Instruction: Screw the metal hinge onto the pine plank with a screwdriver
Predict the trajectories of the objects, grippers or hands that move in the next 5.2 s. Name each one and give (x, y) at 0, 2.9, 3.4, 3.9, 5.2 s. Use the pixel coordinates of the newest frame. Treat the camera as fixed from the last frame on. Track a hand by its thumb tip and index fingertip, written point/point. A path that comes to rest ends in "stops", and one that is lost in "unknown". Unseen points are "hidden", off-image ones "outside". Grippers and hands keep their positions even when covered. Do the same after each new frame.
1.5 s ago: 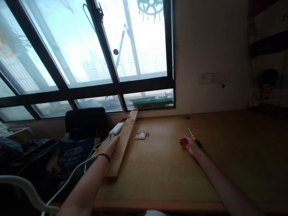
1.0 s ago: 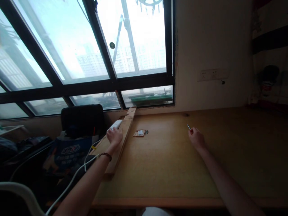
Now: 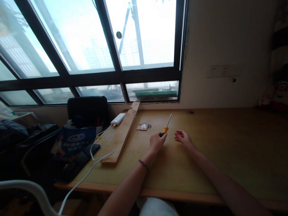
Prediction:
yellow and black screwdriver: (165, 130) (150, 134) (150, 134) (150, 134) (177, 135)

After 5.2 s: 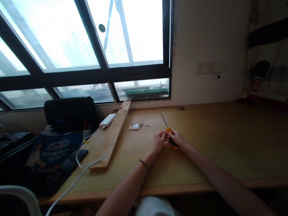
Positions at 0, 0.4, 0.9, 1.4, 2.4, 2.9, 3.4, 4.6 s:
yellow and black screwdriver: (169, 132) (195, 124) (201, 128) (202, 128) (201, 127) (201, 128) (200, 127) (204, 130)
bunch of small screws: (142, 125) (142, 125) (142, 125) (142, 125) (143, 125) (146, 126) (148, 122) (185, 126)
left hand: (167, 131)/(170, 134) (167, 134)/(167, 138) (167, 135)/(167, 140) (149, 128)/(150, 128) (143, 126)/(141, 126) (145, 127)/(144, 127) (148, 124)/(148, 124) (152, 125)/(151, 125)
right hand: (166, 132)/(166, 133) (193, 126)/(196, 127) (200, 130)/(203, 129) (200, 130)/(205, 129) (198, 129)/(202, 128) (198, 129)/(202, 129) (196, 125)/(199, 123) (184, 127)/(184, 127)

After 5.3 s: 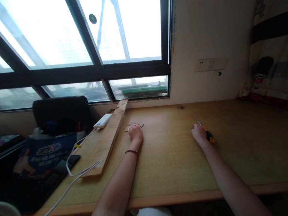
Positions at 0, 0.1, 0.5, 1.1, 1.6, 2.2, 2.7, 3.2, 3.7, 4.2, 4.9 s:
small metal screw: hidden hidden hidden (147, 126) (167, 128) (165, 127) (164, 127) (164, 127) (172, 129) (170, 130) (184, 125)
left hand: (140, 128)/(138, 126) (140, 127)/(138, 126) (143, 126)/(141, 128) (145, 127)/(145, 127) (165, 129)/(165, 131) (164, 129)/(164, 131) (164, 129)/(164, 130) (164, 128)/(164, 130) (171, 130)/(172, 131) (169, 129)/(168, 128) (172, 133)/(170, 127)
right hand: (193, 128)/(193, 129) (193, 128)/(194, 128) (193, 128)/(195, 128) (198, 127)/(197, 128) (194, 127)/(192, 128) (192, 128)/(192, 127) (201, 126)/(201, 126) (206, 127)/(204, 126) (171, 129)/(170, 128) (170, 131)/(168, 131) (184, 127)/(183, 127)

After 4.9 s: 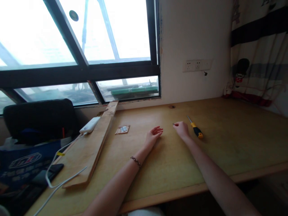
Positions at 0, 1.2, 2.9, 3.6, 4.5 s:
long pine plank: (93, 142) (93, 142) (96, 138) (139, 132) (154, 133)
left hand: (162, 133)/(160, 127) (162, 134)/(162, 131) (104, 141)/(92, 136) (143, 136)/(136, 132) (149, 135)/(148, 132)
right hand: (174, 126)/(173, 126) (187, 126)/(187, 127) (159, 134)/(160, 136) (142, 129)/(143, 130) (157, 128)/(155, 129)

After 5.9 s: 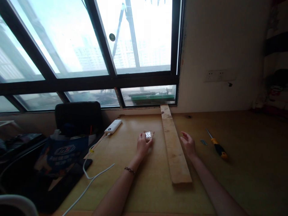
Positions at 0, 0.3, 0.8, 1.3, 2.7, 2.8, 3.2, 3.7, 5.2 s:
small wooden block: (148, 136) (164, 141) (166, 139) (159, 141) (156, 130) stops
metal hinge: (148, 135) (165, 140) (171, 142) (174, 143) (164, 128) stops
left hand: (151, 139)/(149, 135) (168, 147)/(165, 138) (170, 149)/(156, 135) (163, 143)/(164, 147) (162, 130)/(162, 135) (162, 130)/(162, 135) (162, 131)/(162, 134) stops
right hand: (181, 137)/(182, 133) (173, 140)/(173, 137) (170, 145)/(172, 137) (173, 143)/(173, 137) (165, 128)/(165, 125) (165, 128)/(165, 126) (166, 129)/(164, 129) (165, 130)/(165, 131) (203, 140)/(202, 141)

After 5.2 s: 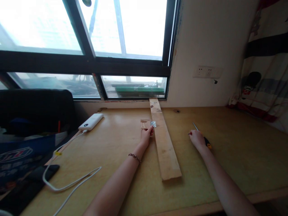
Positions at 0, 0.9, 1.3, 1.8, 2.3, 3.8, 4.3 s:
small metal screw: hidden (172, 125) (153, 121) (152, 121) (152, 122) hidden hidden
left hand: (153, 126)/(153, 130) (153, 126)/(153, 127) (154, 126)/(152, 125) stops
right hand: (191, 134)/(190, 135) (172, 125)/(173, 124) (153, 120)/(153, 119) (153, 121)/(153, 120) (153, 122)/(152, 122) (191, 134)/(190, 135) (191, 135)/(190, 137)

